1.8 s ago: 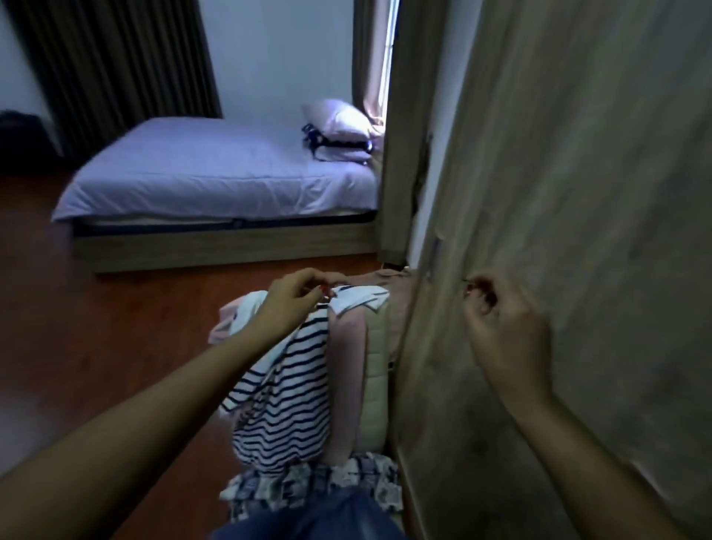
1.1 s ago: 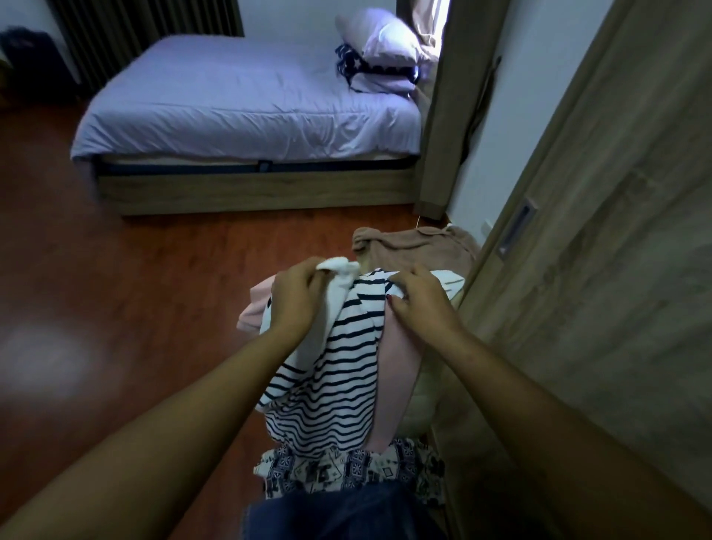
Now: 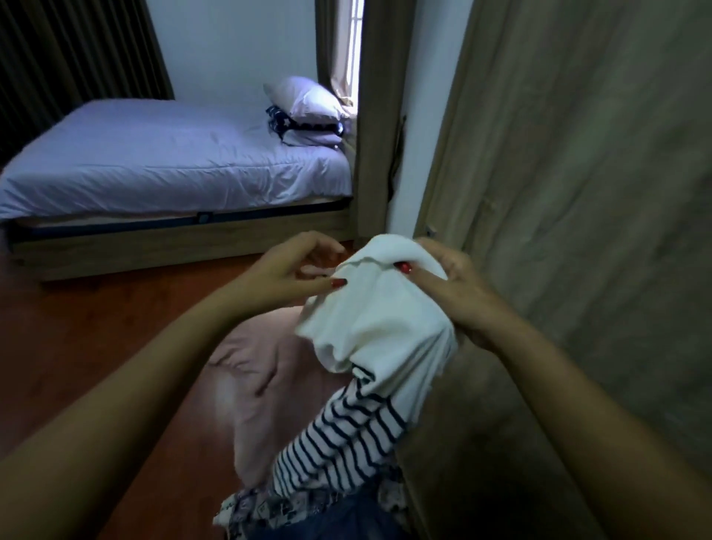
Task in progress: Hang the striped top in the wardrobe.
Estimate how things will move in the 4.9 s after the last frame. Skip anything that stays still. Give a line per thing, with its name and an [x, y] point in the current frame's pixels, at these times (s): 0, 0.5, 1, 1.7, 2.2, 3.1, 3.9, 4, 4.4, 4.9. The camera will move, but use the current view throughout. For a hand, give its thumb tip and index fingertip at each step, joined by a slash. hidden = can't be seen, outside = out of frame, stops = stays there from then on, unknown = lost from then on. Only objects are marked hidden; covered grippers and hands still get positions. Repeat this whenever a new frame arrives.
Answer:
white and navy striped polo shirt: [367, 367] outside hidden hidden hidden hidden outside outside hidden outside
left hand: [344, 283]/[342, 255] outside unknown
right hand: [400, 261]/[388, 246] outside unknown

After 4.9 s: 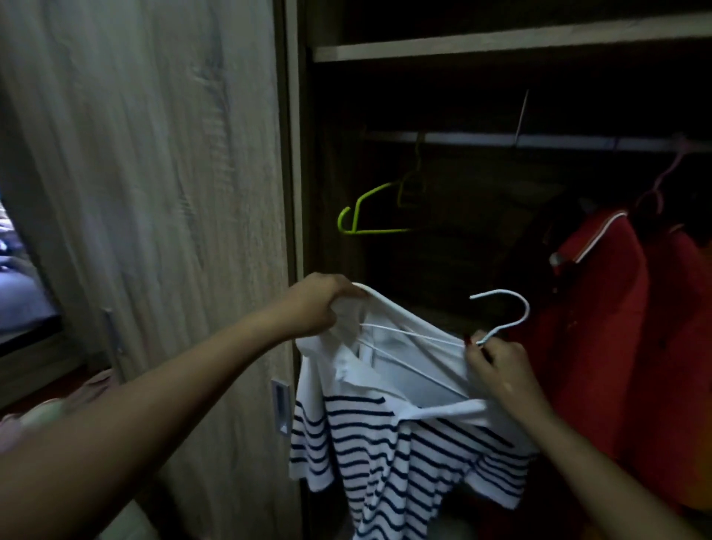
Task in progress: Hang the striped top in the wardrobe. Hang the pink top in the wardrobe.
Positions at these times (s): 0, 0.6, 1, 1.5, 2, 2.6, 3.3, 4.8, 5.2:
white and navy striped polo shirt: [400, 429] [408, 441] [398, 429] [405, 409] [549, 411] [535, 359] [524, 344] stops
white wire hanger: [456, 351] [435, 317] [428, 289] [448, 283] [529, 237] [542, 194] hidden hidden hidden
left hand: [328, 310]/[366, 290] [365, 307]/[367, 293] [366, 295]/[351, 309] [363, 286]/[362, 287] [440, 260]/[440, 260] [413, 282]/[424, 264] [261, 302]/[274, 291] unknown
right hand: [467, 339]/[480, 364] [433, 299]/[438, 319] [493, 305]/[497, 311] [536, 301]/[522, 289] [638, 251]/[624, 260] [571, 221]/[562, 233] [334, 274]/[325, 268] unknown

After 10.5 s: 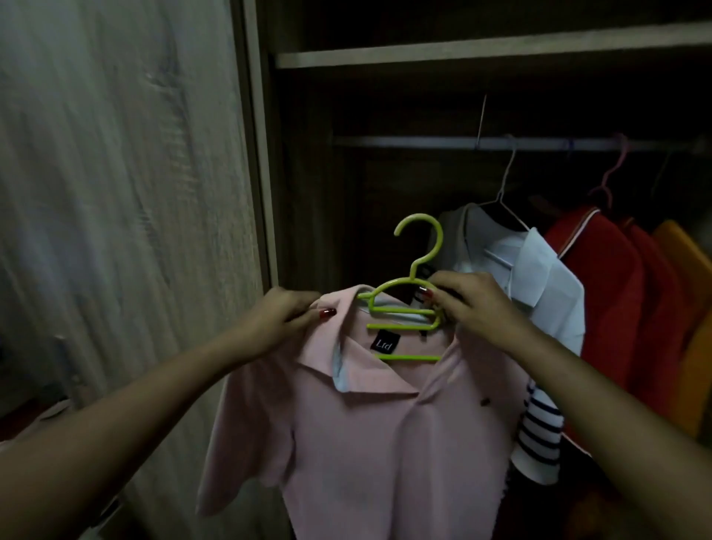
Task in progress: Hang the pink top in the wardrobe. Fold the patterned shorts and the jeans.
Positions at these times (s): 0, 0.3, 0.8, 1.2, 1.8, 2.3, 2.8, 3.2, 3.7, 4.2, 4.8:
pink polo shirt: [378, 429] [342, 440] [320, 452] [307, 449] [299, 447] [311, 436] [412, 407] [496, 351] [443, 336] [441, 359] hidden
lime green plastic hanger: [403, 312] [404, 341] [358, 359] [337, 341] [339, 347] [336, 324] [418, 277] [460, 202] [447, 174] [446, 174] hidden
left hand: [332, 311]/[312, 322] [314, 329]/[317, 329] [272, 345]/[277, 339] [254, 346]/[259, 333] [240, 359]/[253, 341] [247, 336]/[255, 326] [333, 270]/[321, 283] [380, 236]/[387, 218] [321, 257]/[331, 240] [290, 288]/[302, 272] outside
right hand: [429, 285]/[426, 297] [435, 332]/[449, 341] [446, 371]/[429, 367] [410, 368]/[409, 367] [410, 323]/[403, 325] [409, 339]/[393, 320] [530, 307]/[497, 298] [517, 207]/[512, 221] [455, 207]/[463, 220] [388, 246]/[387, 242] [105, 470]/[103, 469]

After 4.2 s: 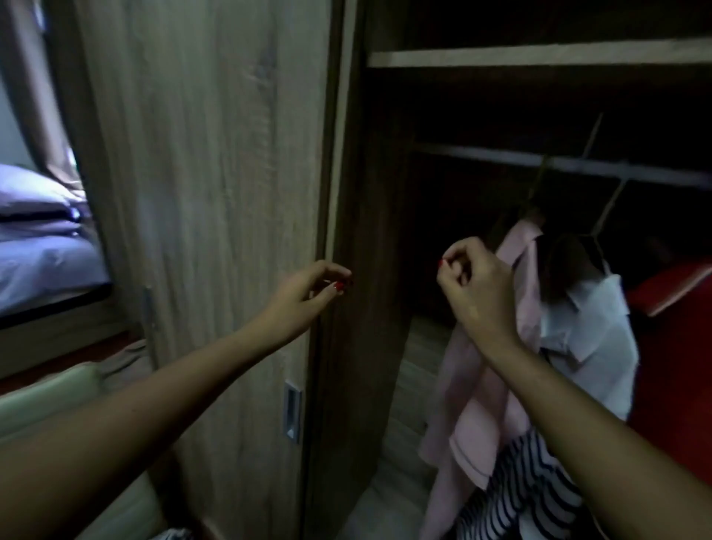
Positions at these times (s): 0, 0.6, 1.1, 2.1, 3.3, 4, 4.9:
left hand: [337, 286]/[352, 273] outside/[14, 444] outside outside outside outside outside
right hand: [447, 264]/[447, 259] [148, 414]/[146, 412] [152, 512]/[148, 511] [107, 536]/[107, 539] [23, 369]/[23, 355] outside outside

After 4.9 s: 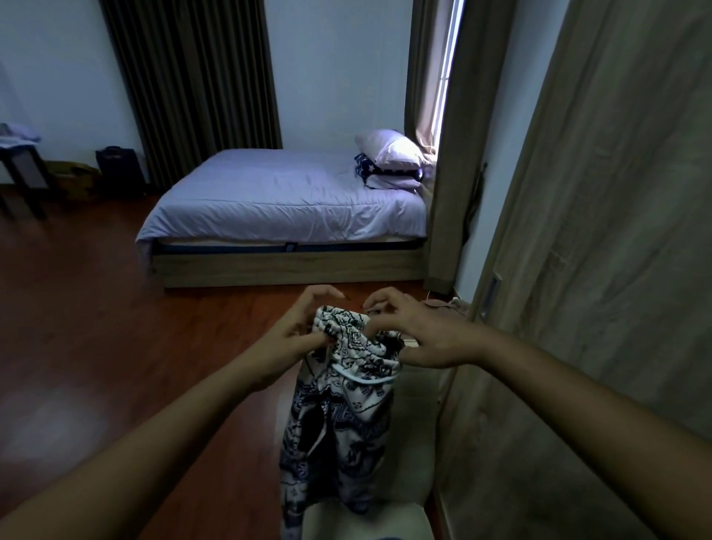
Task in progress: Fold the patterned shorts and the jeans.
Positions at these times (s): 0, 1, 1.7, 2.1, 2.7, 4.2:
elephant-patterned shorts: [339, 412] [374, 375] [372, 392] [371, 391] [369, 386] [370, 420]
left hand: [335, 336]/[345, 304] [345, 288]/[351, 274] [341, 314]/[342, 309] [342, 367]/[332, 358] [330, 346]/[314, 343] outside
right hand: [397, 354]/[362, 339] [403, 298]/[400, 274] [401, 314]/[401, 310] [413, 366]/[424, 358] [426, 356]/[435, 348] outside

